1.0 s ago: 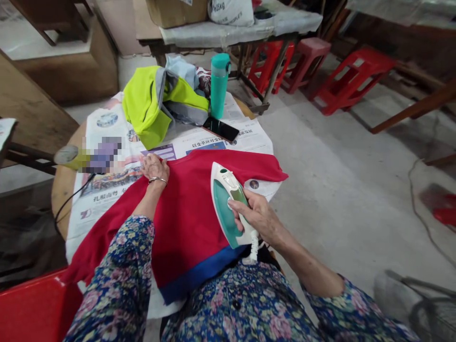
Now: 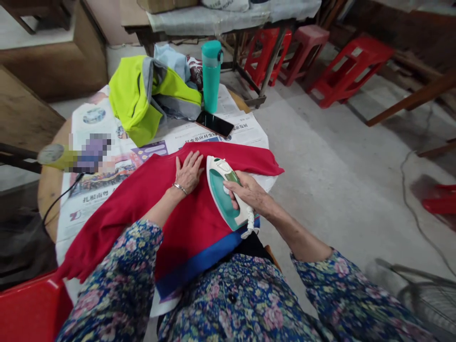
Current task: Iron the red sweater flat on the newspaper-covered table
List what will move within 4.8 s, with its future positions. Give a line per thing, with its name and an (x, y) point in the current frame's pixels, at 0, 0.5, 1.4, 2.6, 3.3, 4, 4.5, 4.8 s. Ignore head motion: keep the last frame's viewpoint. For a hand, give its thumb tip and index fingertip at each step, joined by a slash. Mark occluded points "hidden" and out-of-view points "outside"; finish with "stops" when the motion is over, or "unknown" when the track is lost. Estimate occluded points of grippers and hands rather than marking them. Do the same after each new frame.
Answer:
green and white iron: (227, 193) (237, 210) (237, 209) (243, 227) (227, 182) (255, 195) (223, 176) (252, 191)
left hand: (199, 167)/(203, 156) (213, 221)/(214, 199) (214, 216)/(198, 185) (214, 215)/(195, 182) (212, 214)/(200, 187) (214, 221)/(215, 199) (218, 239)/(222, 218) (220, 239)/(222, 216)
right hand: (216, 183)/(229, 186) (229, 204)/(233, 186) (228, 201)/(224, 178) (236, 219)/(232, 193) (219, 172)/(214, 155) (247, 186)/(249, 165) (214, 166)/(209, 150) (245, 184)/(245, 161)

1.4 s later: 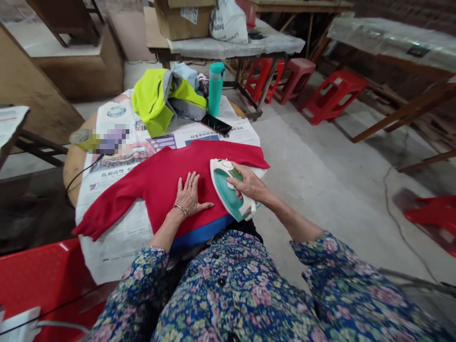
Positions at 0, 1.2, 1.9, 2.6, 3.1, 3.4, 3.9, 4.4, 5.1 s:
green and white iron: (231, 189) (235, 204) (224, 169) (246, 181) (220, 164) (244, 177) (214, 210) (171, 203) (188, 205)
left hand: (211, 202)/(198, 175) (211, 202)/(196, 172) (209, 201)/(200, 177) (211, 206)/(213, 187) (213, 221)/(218, 203) (214, 221)/(218, 202) (173, 220)/(174, 208) (163, 228)/(158, 219) (150, 199)/(152, 188)
right hand: (223, 180)/(221, 165) (229, 195)/(227, 178) (217, 159)/(214, 147) (240, 171)/(243, 156) (214, 154)/(210, 143) (238, 169)/(239, 153) (210, 209)/(201, 189) (160, 199)/(153, 181) (182, 200)/(175, 181)

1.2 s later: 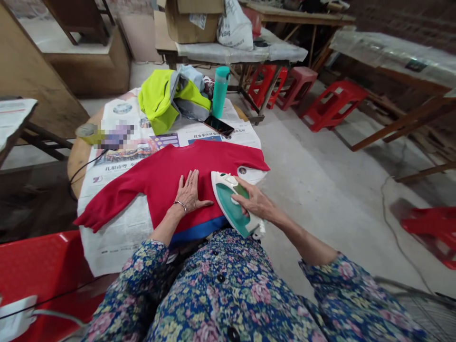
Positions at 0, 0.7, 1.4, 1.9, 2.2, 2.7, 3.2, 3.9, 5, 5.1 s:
green and white iron: (234, 203) (225, 169) (246, 181) (221, 164) (244, 177) (214, 207) (172, 198) (189, 201) (204, 163) (215, 161)
left hand: (210, 201)/(197, 170) (209, 200)/(201, 176) (210, 205)/(213, 186) (211, 220)/(217, 202) (213, 220)/(217, 201) (172, 217)/(174, 205) (162, 224)/(158, 214) (151, 195)/(153, 184) (146, 192)/(139, 181) (146, 192)/(139, 181)
right hand: (229, 194)/(227, 178) (219, 158)/(216, 147) (240, 171)/(244, 157) (216, 153)/(213, 143) (239, 169)/(240, 154) (210, 206)/(202, 187) (161, 194)/(156, 176) (183, 196)/(177, 178) (196, 150)/(193, 145) (208, 149)/(206, 144)

